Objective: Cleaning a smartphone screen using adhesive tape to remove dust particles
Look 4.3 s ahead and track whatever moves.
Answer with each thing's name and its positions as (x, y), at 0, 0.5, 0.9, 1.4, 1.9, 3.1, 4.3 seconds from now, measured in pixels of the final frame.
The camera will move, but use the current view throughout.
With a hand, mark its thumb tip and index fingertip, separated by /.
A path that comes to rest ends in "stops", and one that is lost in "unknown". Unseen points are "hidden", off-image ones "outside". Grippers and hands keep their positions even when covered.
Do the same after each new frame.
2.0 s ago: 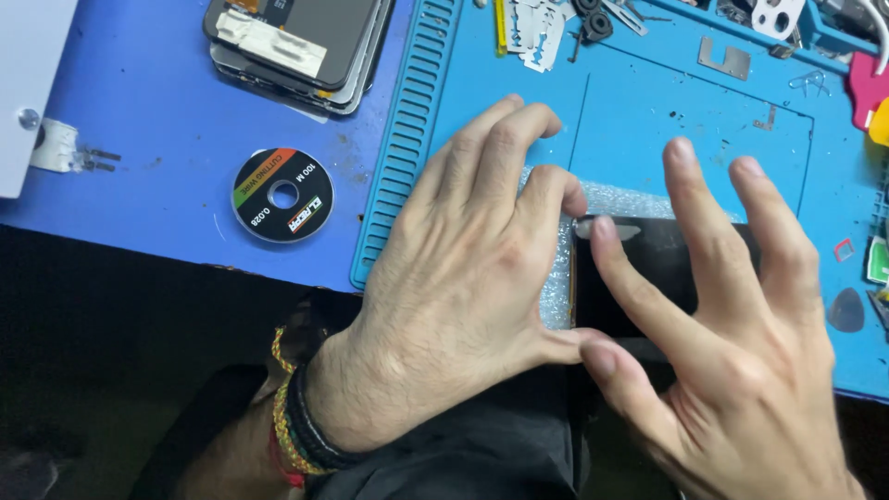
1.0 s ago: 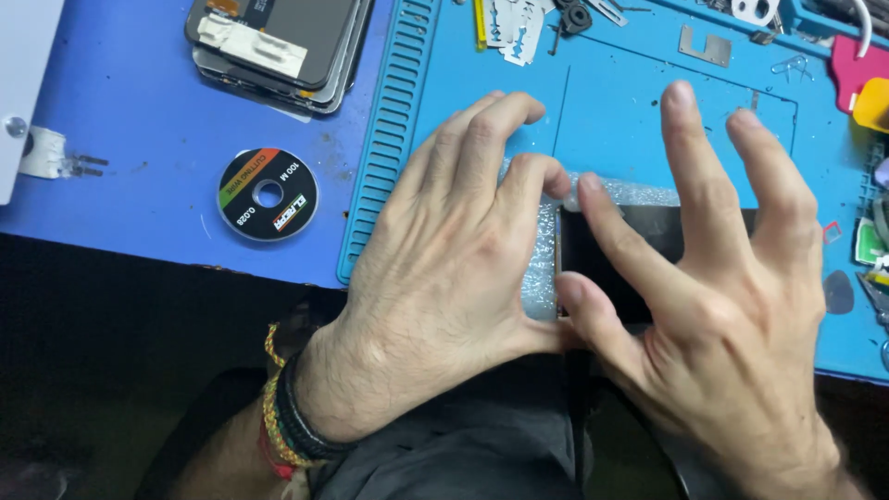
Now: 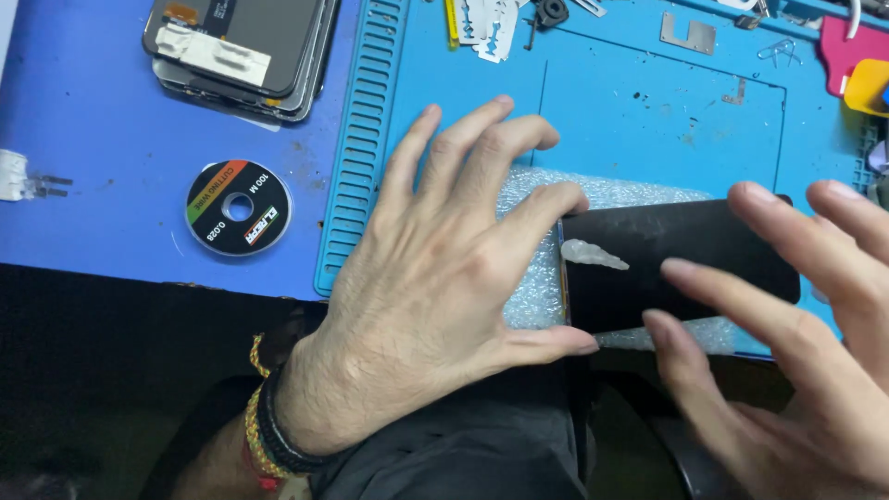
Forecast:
translucent wad of adhesive tape: (593, 254) (632, 263) (629, 241) (612, 214) (618, 233) (619, 276) (644, 213)
left hand: (584, 355)/(569, 203) (587, 339)/(558, 204) (586, 349)/(576, 179) (570, 336)/(568, 203) (601, 352)/(554, 208) (594, 349)/(556, 215) (598, 341)/(567, 210)
right hand: (666, 306)/(683, 265) (616, 247)/(635, 245) (637, 228)/(632, 220) (552, 320)/(599, 167) (585, 345)/(615, 203) (639, 410)/(634, 282) (641, 280)/(632, 209)

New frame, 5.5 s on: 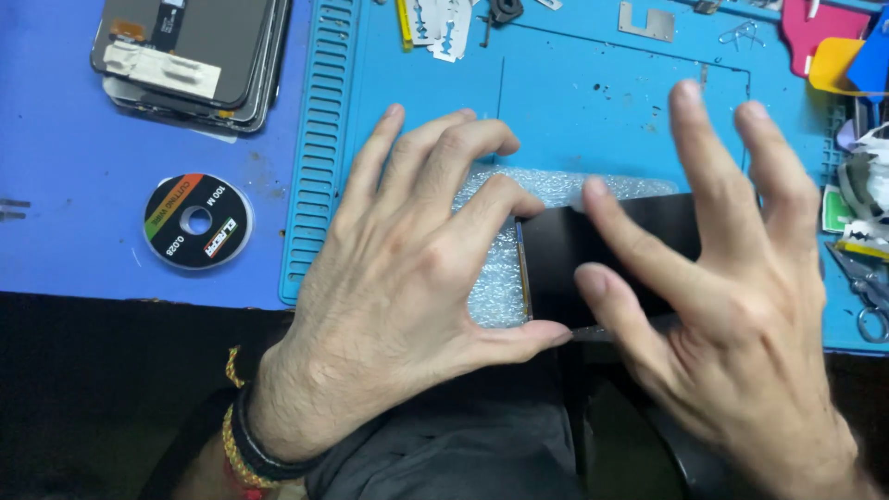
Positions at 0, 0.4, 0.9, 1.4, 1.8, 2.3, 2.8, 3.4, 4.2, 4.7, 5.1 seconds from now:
translucent wad of adhesive tape: (597, 201) (590, 210) (596, 314) (651, 304) (630, 220) (623, 226) (621, 221) (619, 222) (623, 272) (640, 231) (647, 221)
left hand: (560, 336)/(517, 215) (563, 339)/(520, 214) (548, 325)/(534, 197) (570, 335)/(547, 202) (611, 336)/(580, 184) (607, 333)/(574, 197) (620, 350)/(571, 206) (626, 335)/(564, 211) (605, 334)/(572, 208) (610, 334)/(575, 203) (614, 330)/(572, 208)
right hand: (590, 262)/(589, 191) (589, 277)/(587, 206) (653, 297)/(667, 271) (654, 306)/(657, 285) (643, 219)/(626, 203) (608, 328)/(604, 221) (549, 345)/(599, 206) (562, 322)/(588, 205) (614, 283)/(662, 269) (661, 221)/(654, 192) (603, 333)/(630, 190)

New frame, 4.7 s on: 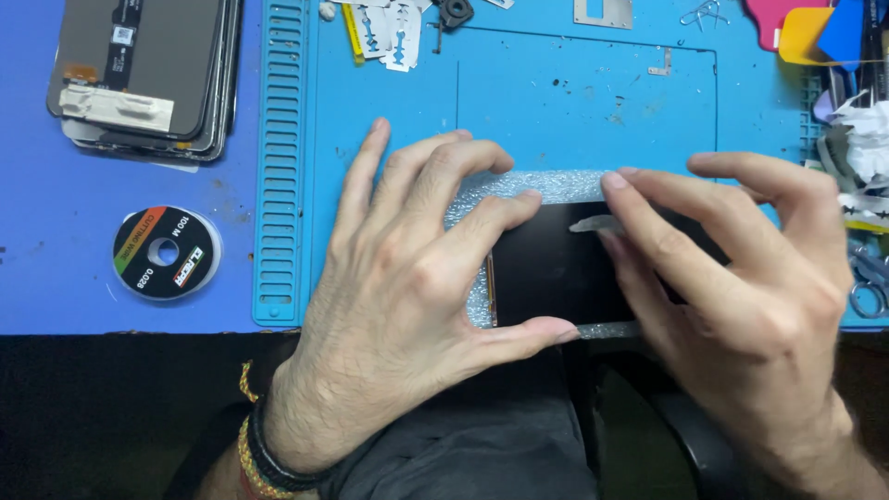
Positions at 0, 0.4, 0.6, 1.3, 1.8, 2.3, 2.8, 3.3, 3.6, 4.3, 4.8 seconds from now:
translucent wad of adhesive tape: (600, 225) (602, 215) (605, 239) (592, 228) (602, 250) (604, 259) (595, 286) (591, 277) (587, 272) (587, 282) (588, 282)
left hand: (576, 332)/(527, 203) (579, 329)/(524, 209) (578, 336)/(528, 211) (573, 334)/(520, 216) (571, 343)/(520, 221) (575, 337)/(521, 217) (571, 344)/(515, 225) (567, 343)/(518, 214) (569, 344)/(517, 203) (569, 341)/(519, 212) (568, 342)/(516, 223)
right hand: (621, 213)/(610, 185) (566, 332)/(586, 185) (577, 353)/(592, 229) (572, 336)/(578, 217) (604, 354)/(594, 253) (590, 327)/(605, 230) (650, 404)/(600, 345) (607, 255)/(594, 250) (602, 254)/(594, 231) (586, 367)/(576, 267) (581, 345)/(582, 270)

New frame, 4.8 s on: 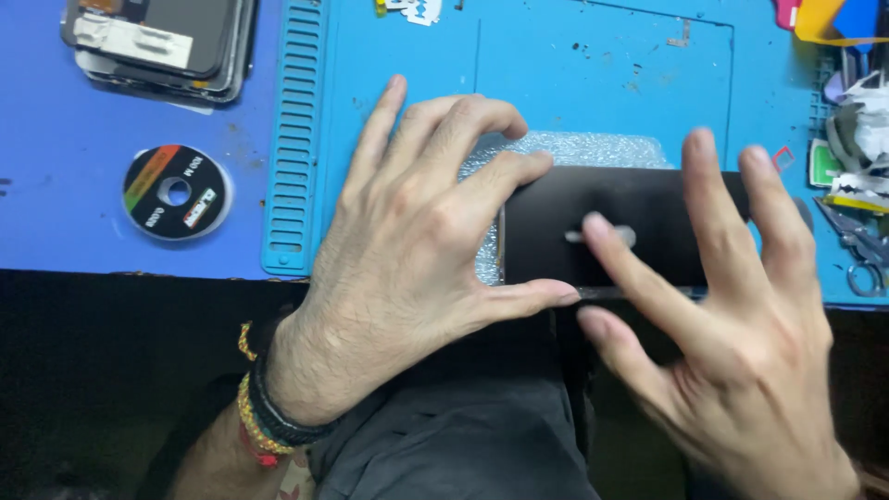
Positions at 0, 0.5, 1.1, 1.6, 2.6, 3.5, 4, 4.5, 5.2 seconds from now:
black smartphone screen panel: (628, 228) (632, 227) (635, 228) (629, 225) (629, 225) (628, 239) (628, 245) (623, 241) (648, 248)
translucent wad of adhesive tape: (603, 236) (605, 254) (642, 229) (589, 198) (609, 207) (623, 198) (635, 195) (635, 205) (643, 195)
left hand: (580, 296)/(535, 172) (580, 302)/(537, 170) (578, 303)/(540, 164) (581, 285)/(538, 166) (576, 299)/(538, 151) (601, 303)/(573, 165) (599, 299)/(567, 169) (613, 314)/(560, 172) (625, 315)/(592, 158)
right hand: (592, 301)/(596, 225) (601, 333)/(598, 250) (655, 278)/(642, 232) (566, 270)/(566, 179) (693, 237)/(748, 176) (636, 191)/(624, 179) (582, 306)/(621, 169) (572, 315)/(614, 182) (557, 275)/(601, 140)

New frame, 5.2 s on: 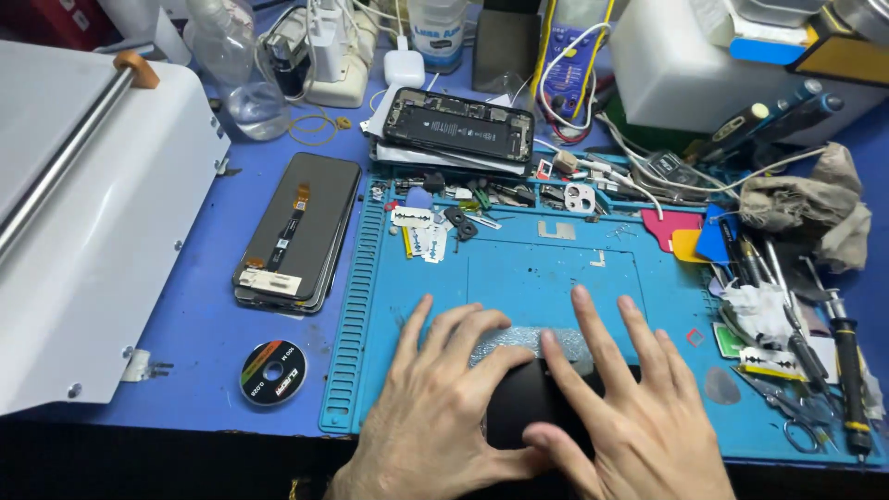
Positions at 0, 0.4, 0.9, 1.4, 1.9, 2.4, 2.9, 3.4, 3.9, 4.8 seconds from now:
black smartphone screen panel: (572, 406) (571, 412) (572, 403) (558, 399) (549, 403) (551, 403) (554, 403) stops
translucent wad of adhesive tape: (572, 369) (593, 394) (633, 388) (558, 370) (543, 361) (551, 375) (576, 395) (590, 380) (572, 374) (574, 368)
left hand: (564, 455)/(531, 348) (555, 466)/(524, 364) (568, 455)/(520, 359) (552, 453)/(512, 359) (544, 437)/(507, 362) (553, 456)/(502, 362) (555, 457)/(506, 364) (560, 448)/(514, 357) stops
right hand: (530, 431)/(541, 334) (598, 409)/(568, 355) (623, 399)/(660, 370) (562, 429)/(552, 361) (518, 414)/(531, 326) (543, 479)/(540, 358) (589, 409)/(568, 377) (595, 363)/(586, 351) outside/(562, 364) (544, 468)/(553, 340)

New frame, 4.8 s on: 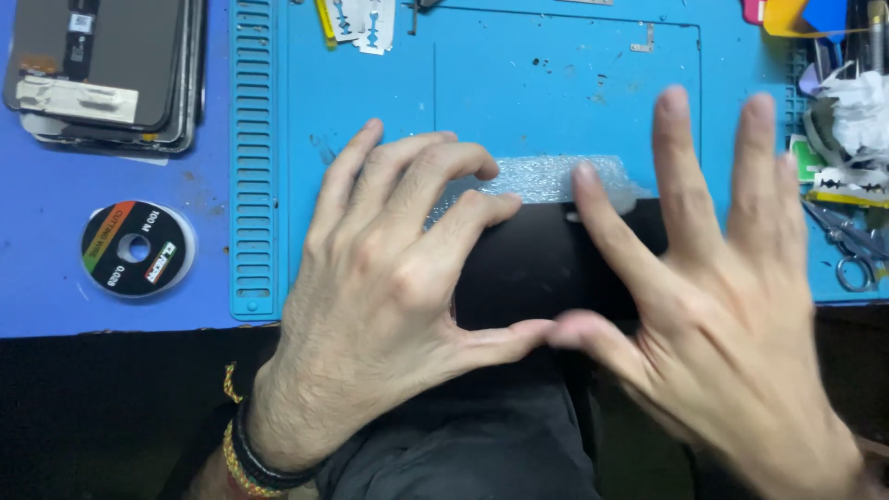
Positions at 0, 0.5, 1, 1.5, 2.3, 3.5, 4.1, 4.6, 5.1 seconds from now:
black smartphone screen panel: (578, 262) (580, 259) (584, 252) (584, 253) (583, 257) (577, 258) (572, 240) (572, 245) (566, 245)
translucent wad of adhesive tape: (603, 210) (613, 237) (619, 247) (618, 221) (614, 196) (645, 227) (603, 223) (590, 208) (577, 210)
left hand: (570, 319)/(505, 206) (575, 326)/(506, 204) (580, 319)/(511, 197) (579, 320)/(512, 199) (567, 319)/(507, 202) (575, 323)/(502, 205) (557, 310)/(504, 174) (561, 297)/(505, 177) (554, 301)/(504, 179)
right hand: (547, 345)/(573, 168) (578, 374)/(593, 220) (623, 252)/(626, 240) (621, 274)/(618, 216) (584, 297)/(604, 184) (670, 242)/(675, 188) (624, 198)/(610, 200) (557, 309)/(564, 186) (547, 329)/(551, 186)

